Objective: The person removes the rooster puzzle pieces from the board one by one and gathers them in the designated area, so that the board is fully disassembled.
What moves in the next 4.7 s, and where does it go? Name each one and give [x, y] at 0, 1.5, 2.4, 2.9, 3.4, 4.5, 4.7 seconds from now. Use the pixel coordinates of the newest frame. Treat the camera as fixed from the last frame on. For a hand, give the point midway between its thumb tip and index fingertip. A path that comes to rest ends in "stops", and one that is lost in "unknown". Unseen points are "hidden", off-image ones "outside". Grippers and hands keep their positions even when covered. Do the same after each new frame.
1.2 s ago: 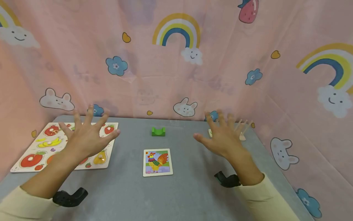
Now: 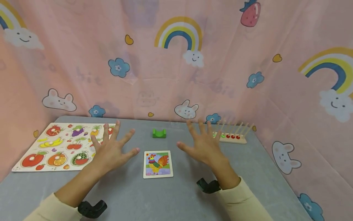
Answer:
left hand: [142, 138] [161, 164] [160, 167] stops
right hand: [188, 131] [168, 140] [161, 145] [156, 153] [156, 156] [158, 153] [158, 153]

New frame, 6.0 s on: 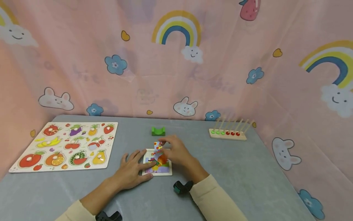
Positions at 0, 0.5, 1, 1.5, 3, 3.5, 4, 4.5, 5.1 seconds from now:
jigsaw piece with sun and rooster head: [158, 146] [176, 139] [190, 140] [191, 145] [191, 149] stops
right hand: [165, 144] [182, 138] [196, 139] [196, 144] [200, 142] [198, 135] [187, 133] [173, 134] [163, 142]

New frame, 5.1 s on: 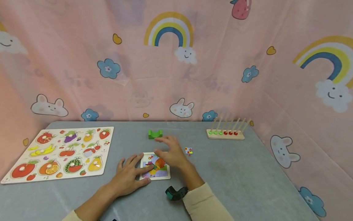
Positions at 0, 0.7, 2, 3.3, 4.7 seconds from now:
light blue jigsaw piece: [155, 158] [155, 158] [155, 157] [155, 155] [193, 140]
right hand: [160, 145] [158, 155] [161, 155] [159, 153] [198, 140]

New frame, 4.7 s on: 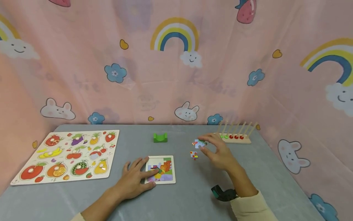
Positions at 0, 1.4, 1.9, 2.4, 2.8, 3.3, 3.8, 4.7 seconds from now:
light blue jigsaw piece: [198, 144] [210, 152] [210, 155] stops
right hand: [203, 143] [215, 150] [214, 152] [214, 152] [216, 147] [214, 144] [204, 145] [180, 145]

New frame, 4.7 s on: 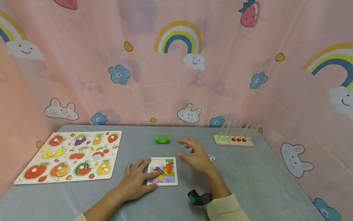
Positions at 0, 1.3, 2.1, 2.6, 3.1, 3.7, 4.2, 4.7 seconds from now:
green and orange jigsaw piece: [169, 163] [169, 163] [170, 162] [170, 162] [170, 162] [171, 163] [170, 162] [179, 153]
right hand: [182, 147] [173, 159] [173, 163] [173, 163] [173, 162] [173, 163] [173, 161] [184, 152]

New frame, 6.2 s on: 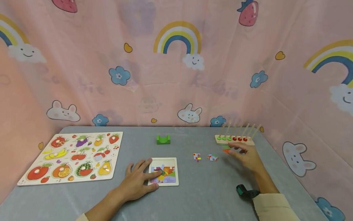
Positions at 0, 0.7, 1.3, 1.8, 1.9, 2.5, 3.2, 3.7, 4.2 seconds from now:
green and orange jigsaw piece: [227, 150] [228, 157] stops
right hand: [233, 147] [233, 154] [231, 145] [214, 144] [211, 144] [189, 148] [173, 154] [166, 157] [161, 165]

